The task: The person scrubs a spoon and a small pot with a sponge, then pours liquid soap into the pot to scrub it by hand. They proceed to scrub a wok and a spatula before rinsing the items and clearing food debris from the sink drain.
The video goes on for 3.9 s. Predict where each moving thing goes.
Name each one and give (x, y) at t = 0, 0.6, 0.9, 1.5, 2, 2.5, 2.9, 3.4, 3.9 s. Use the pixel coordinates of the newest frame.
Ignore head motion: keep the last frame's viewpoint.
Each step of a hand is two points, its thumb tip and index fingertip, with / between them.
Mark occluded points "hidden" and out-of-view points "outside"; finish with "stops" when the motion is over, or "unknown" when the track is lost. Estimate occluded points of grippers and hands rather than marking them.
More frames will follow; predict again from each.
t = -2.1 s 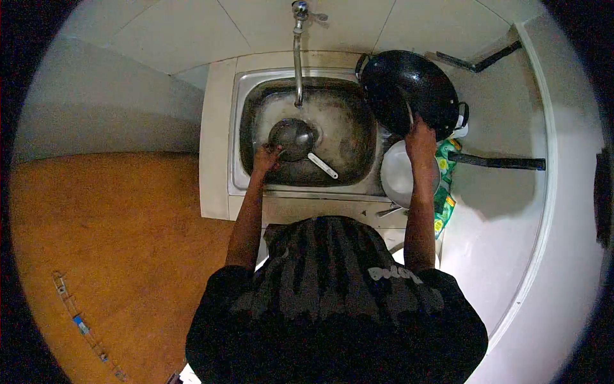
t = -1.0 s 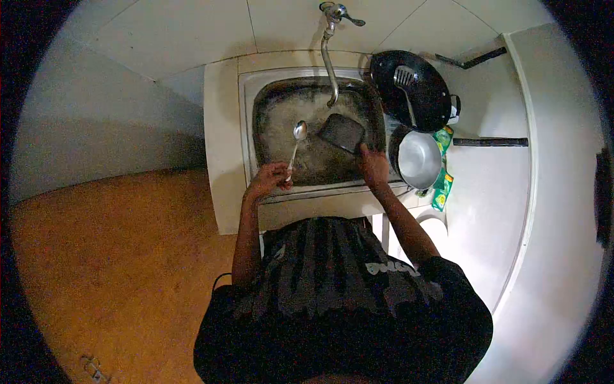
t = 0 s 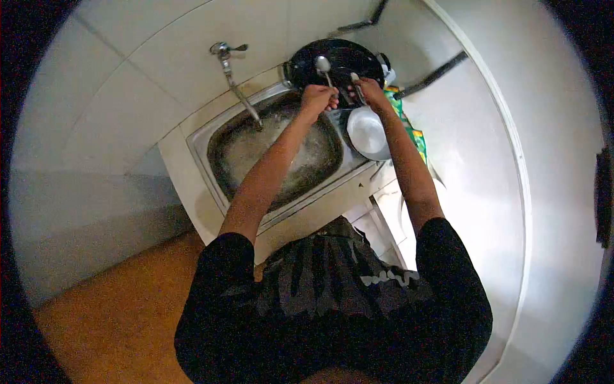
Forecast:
small dark pot with silver handle: (343, 69) (330, 63) stops
silver metal bowl: (370, 132) (376, 133) (365, 139) (340, 175) (334, 193) (319, 203) (310, 209) stops
green Sunlight dish soap pouch: (394, 103) (394, 103) (394, 103) (394, 107) (386, 104) (381, 104) (382, 101) (399, 109) (406, 128)
left hand: (335, 85)/(336, 93) (359, 139)/(341, 122) (349, 148)/(341, 136) (322, 187)/(307, 180) (313, 212)/(296, 200) (299, 224)/(285, 214) (294, 233)/(280, 223) (290, 230)/(283, 224) (285, 230)/(271, 224)
right hand: (351, 78)/(349, 80) (399, 167)/(406, 158) (410, 158)/(416, 150) (392, 105)/(403, 99) (372, 102)/(398, 96) (378, 98)/(391, 100) (386, 94)/(387, 92) (408, 110)/(405, 114) (422, 129)/(416, 129)

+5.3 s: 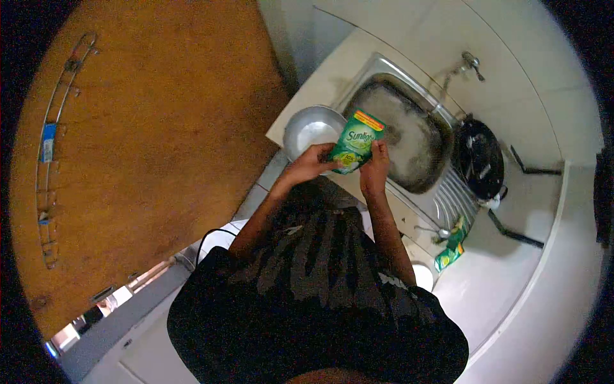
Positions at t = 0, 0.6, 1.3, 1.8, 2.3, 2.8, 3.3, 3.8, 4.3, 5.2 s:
green Sunlight dish soap pouch: (356, 142) (332, 147) (337, 162) (328, 163) (320, 151) (330, 141) (333, 144) (340, 147) stops
left hand: (341, 161)/(344, 148) (330, 175)/(328, 168) (340, 188)/(336, 181) (337, 195)/(332, 184) (321, 177)/(321, 174) (327, 167)/(329, 164) (330, 167)/(330, 159) (336, 167)/(333, 169) (340, 161)/(338, 166) (338, 151)/(338, 151)
right hand: (373, 140)/(369, 140) (334, 157)/(331, 148) (340, 182)/(331, 164) (333, 184)/(323, 169) (324, 175)/(315, 157) (331, 164)/(322, 147) (331, 164)/(328, 154) (340, 162)/(335, 153) (342, 152)/(345, 153) (338, 140)/(341, 134)

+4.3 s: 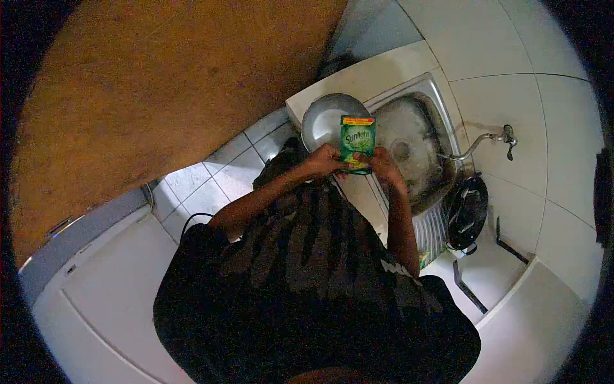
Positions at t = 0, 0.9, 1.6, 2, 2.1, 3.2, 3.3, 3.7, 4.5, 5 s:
silver metal bowl: (334, 126) (334, 126) (334, 126) (334, 126) (334, 126) (334, 126) (334, 126) (344, 130) (417, 155) (439, 162)
green Sunlight dish soap pouch: (358, 144) (358, 148) (352, 152) (351, 154) (348, 154) (436, 237) (434, 252) stops
left hand: (352, 165)/(347, 166) (355, 154)/(353, 152) (355, 146)/(345, 155) (356, 146)/(348, 155) (354, 142)/(348, 150) (346, 127)/(343, 113) (322, 109)/(317, 94) (318, 131)/(313, 119) (390, 134)/(391, 124) (408, 138)/(414, 126)
right hand: (356, 154)/(356, 154) (360, 143)/(363, 136) (359, 135)/(360, 138) (358, 141)/(360, 140) (357, 142)/(354, 137) (449, 251)/(441, 246) (443, 263)/(435, 260) (434, 257)/(440, 264) (413, 172)/(424, 171) (429, 179)/(442, 184)

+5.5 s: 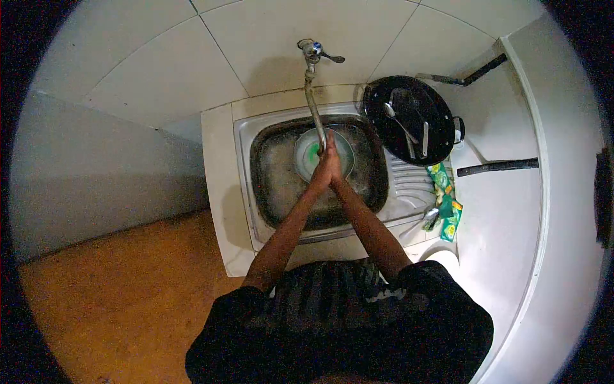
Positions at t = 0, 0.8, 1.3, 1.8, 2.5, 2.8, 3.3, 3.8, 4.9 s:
left hand: (322, 143)/(328, 133) (312, 132)/(321, 133) (330, 138)/(317, 120) (321, 133)/(312, 119) (322, 156)/(324, 159) (308, 162)/(300, 151) (294, 164)/(288, 150) (314, 145)/(320, 141) (298, 183)/(298, 172)
right hand: (326, 141)/(318, 137) (331, 131)/(315, 135) (325, 134)/(317, 126) (313, 154)/(306, 146) (344, 140)/(348, 132) (353, 160)/(362, 152) (354, 157)/(352, 156) (348, 162)/(346, 156) (350, 156)/(348, 154)

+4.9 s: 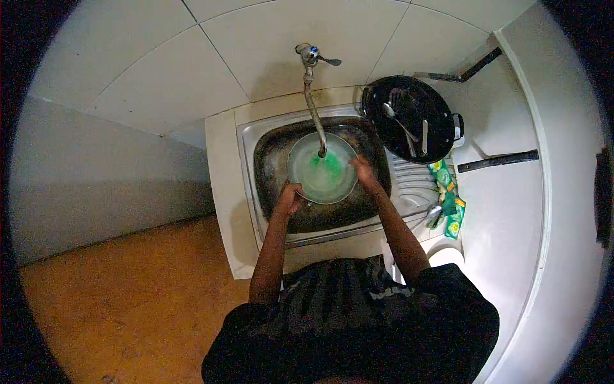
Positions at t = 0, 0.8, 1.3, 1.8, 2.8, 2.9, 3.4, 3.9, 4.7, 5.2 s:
silver metal bowl: (322, 168) (314, 159) (312, 160) (306, 157) (313, 162) (313, 161) (322, 159) (325, 170) (318, 169) (318, 172)
left hand: (300, 185)/(301, 175) (295, 176)/(292, 170) (295, 183)/(295, 186) (292, 181)/(293, 185) (320, 138)/(326, 141) (315, 142)/(321, 143) (336, 148)/(338, 158) (298, 183)/(293, 178) (297, 191)/(295, 185) (301, 190)/(301, 193)
right hand: (350, 157)/(349, 155) (301, 146)/(307, 160) (307, 147)/(298, 146) (311, 155)/(303, 154) (346, 166)/(337, 163) (342, 162)/(336, 164) (348, 167)/(340, 168) (349, 166)/(344, 168) (320, 144)/(312, 142) (314, 152)/(319, 143)

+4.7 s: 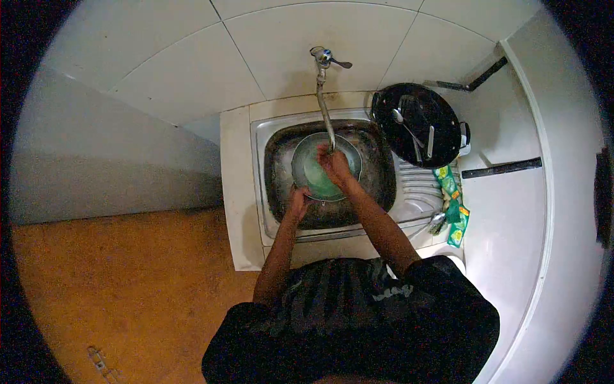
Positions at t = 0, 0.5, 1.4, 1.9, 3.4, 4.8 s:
left hand: (305, 189)/(303, 183) (308, 188)/(308, 191) (308, 183)/(305, 187) (308, 187)/(305, 176) (314, 186)/(311, 186) (317, 186)/(316, 171)
right hand: (329, 144)/(322, 143) (323, 151)/(328, 143) (315, 183)/(316, 164) (313, 182)/(318, 164) (315, 185)/(313, 164) (323, 166)/(315, 169)

